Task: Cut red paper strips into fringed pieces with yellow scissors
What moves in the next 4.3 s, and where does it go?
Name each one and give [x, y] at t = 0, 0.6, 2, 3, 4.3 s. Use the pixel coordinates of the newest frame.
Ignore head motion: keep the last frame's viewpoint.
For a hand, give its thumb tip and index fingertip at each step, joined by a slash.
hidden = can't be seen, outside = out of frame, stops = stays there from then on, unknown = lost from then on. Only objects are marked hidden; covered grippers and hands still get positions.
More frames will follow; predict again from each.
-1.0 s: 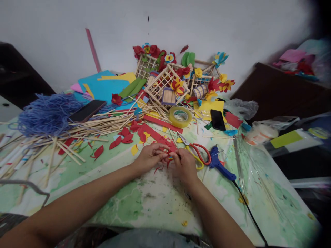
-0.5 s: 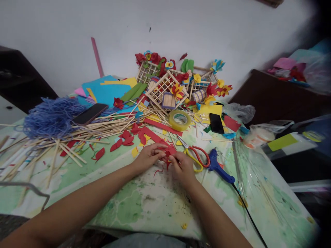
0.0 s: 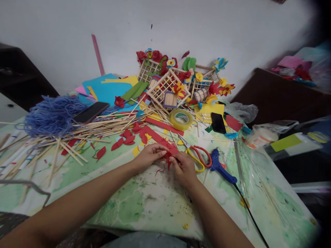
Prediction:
scissors with yellow and red handles: [192, 152] [192, 152] [176, 156] stops
left hand: [167, 153]/[168, 151] [167, 156]/[168, 148] [160, 145]/[156, 133] [161, 149]/[159, 134] [160, 144]/[156, 131]
right hand: [172, 158]/[170, 162] [171, 156]/[171, 166] [175, 164]/[178, 147] [173, 167]/[175, 150] [176, 165]/[177, 154]

